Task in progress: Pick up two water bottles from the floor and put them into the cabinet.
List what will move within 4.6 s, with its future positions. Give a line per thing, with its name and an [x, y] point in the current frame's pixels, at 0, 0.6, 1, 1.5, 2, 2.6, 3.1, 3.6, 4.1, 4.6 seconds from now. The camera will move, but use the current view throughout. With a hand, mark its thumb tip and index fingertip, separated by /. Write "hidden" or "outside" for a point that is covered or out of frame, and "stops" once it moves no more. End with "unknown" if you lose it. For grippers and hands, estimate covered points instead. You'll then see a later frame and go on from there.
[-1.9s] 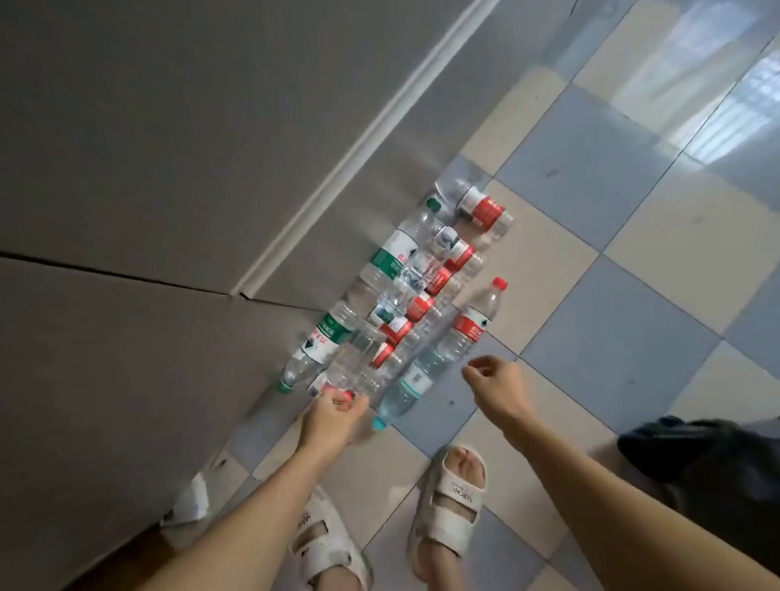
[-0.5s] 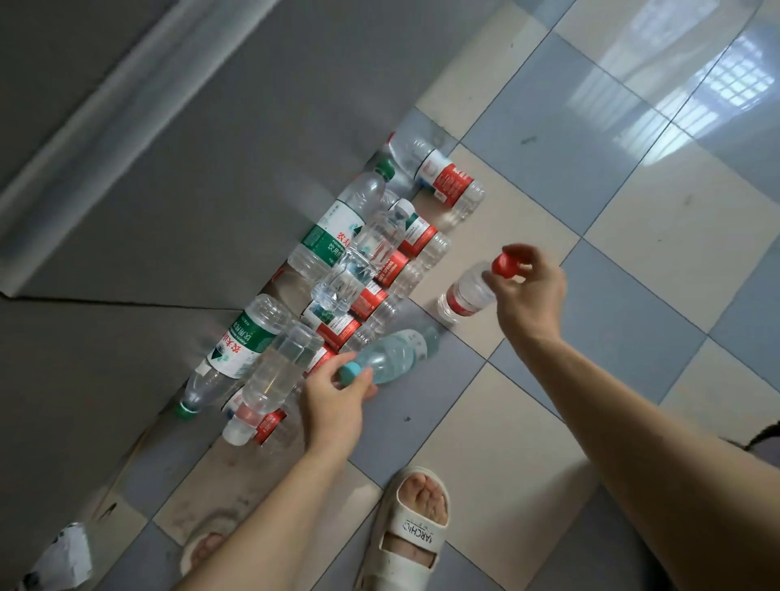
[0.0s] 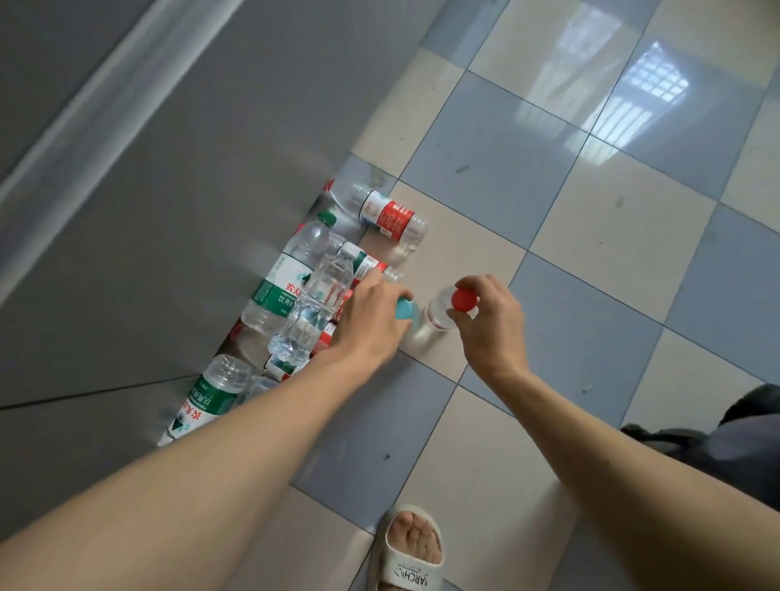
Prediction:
teal-capped water bottle: [397, 312] [398, 322] [396, 319] [324, 227] hidden hidden hidden hidden hidden hidden
red-capped bottle with red label: [446, 308] [449, 311] [451, 308] [476, 216] hidden hidden hidden hidden hidden hidden
left hand: [407, 315]/[408, 290] [403, 351]/[385, 296] [414, 336]/[394, 304] [384, 294]/[328, 220] unknown
right hand: [453, 310]/[457, 289] [431, 342]/[474, 297] [431, 329]/[450, 295] [412, 271]/[476, 195] unknown

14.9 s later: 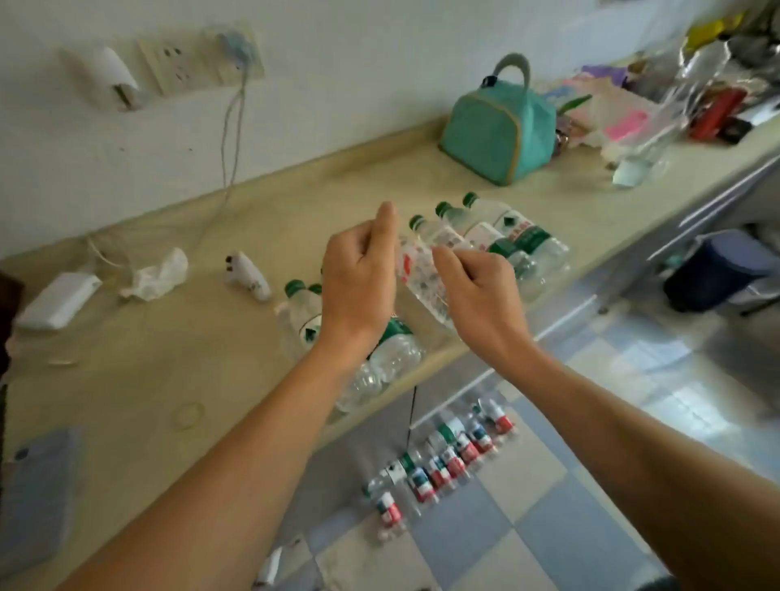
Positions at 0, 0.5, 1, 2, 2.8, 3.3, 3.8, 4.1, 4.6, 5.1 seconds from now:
green-capped bottle with green label: [392, 474] [392, 474] [392, 474] [403, 475] [481, 478] [499, 484] [500, 489] [497, 486] [487, 477] [463, 461]
green-capped bottle with green label: [448, 431] [448, 431] [448, 431] [451, 448] [511, 460] [520, 485] [522, 484] [522, 485] [518, 487] [506, 468]
left hand: [387, 204]/[384, 267] [445, 439]/[448, 465] [396, 484]/[390, 495] [383, 492]/[381, 491] [478, 465]/[478, 456] [506, 482]/[509, 469] [502, 492]/[504, 472] [498, 507]/[492, 473] [496, 494]/[487, 474] [483, 482]/[464, 461]
right hand: [439, 246]/[463, 294] [489, 436]/[479, 453] [456, 473]/[457, 476] [442, 439]/[451, 443] [505, 469]/[506, 449] [510, 488]/[525, 470] [513, 494]/[529, 473] [511, 495]/[522, 476] [509, 494]/[520, 475] [489, 487]/[496, 457]

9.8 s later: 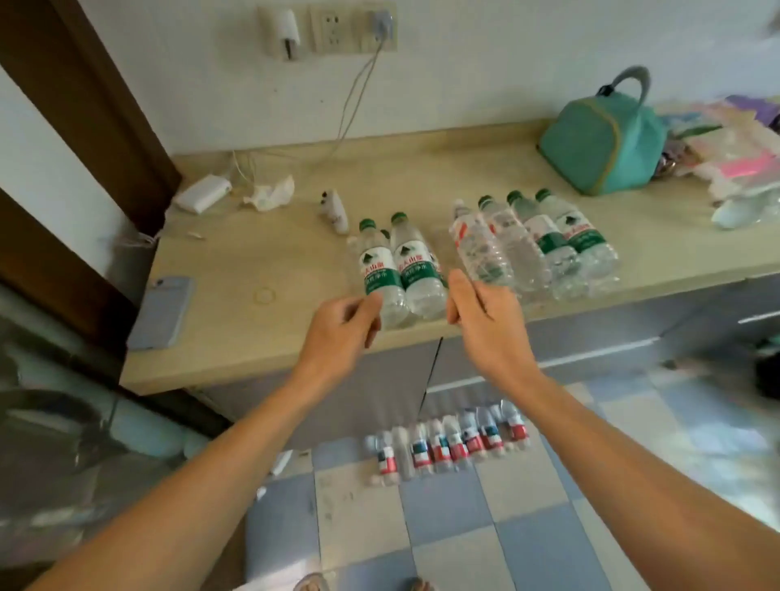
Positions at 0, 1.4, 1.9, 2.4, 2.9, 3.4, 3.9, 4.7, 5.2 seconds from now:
red-capped bottle with red label: [385, 457] [385, 460] [373, 494] [372, 494] [372, 467] [367, 481] [370, 486] [374, 484] [361, 462]
red-capped bottle without label: [403, 452] [399, 454] [390, 492] [390, 494] [394, 467] [393, 477] [395, 478] [406, 477] [411, 458]
left hand: [377, 292]/[375, 333] [393, 466]/[380, 453] [375, 497]/[368, 491] [379, 471]/[371, 455] [374, 462]/[375, 442] [372, 486]/[374, 469] [376, 500]/[367, 476] [386, 493]/[371, 478] [381, 484]/[358, 453]
right hand: [456, 272]/[454, 324] [401, 466]/[406, 453] [390, 490]/[400, 481] [382, 469]/[394, 465] [390, 467]/[400, 451] [385, 484]/[397, 468] [386, 491]/[397, 470] [397, 493]/[404, 471] [394, 484]/[410, 455]

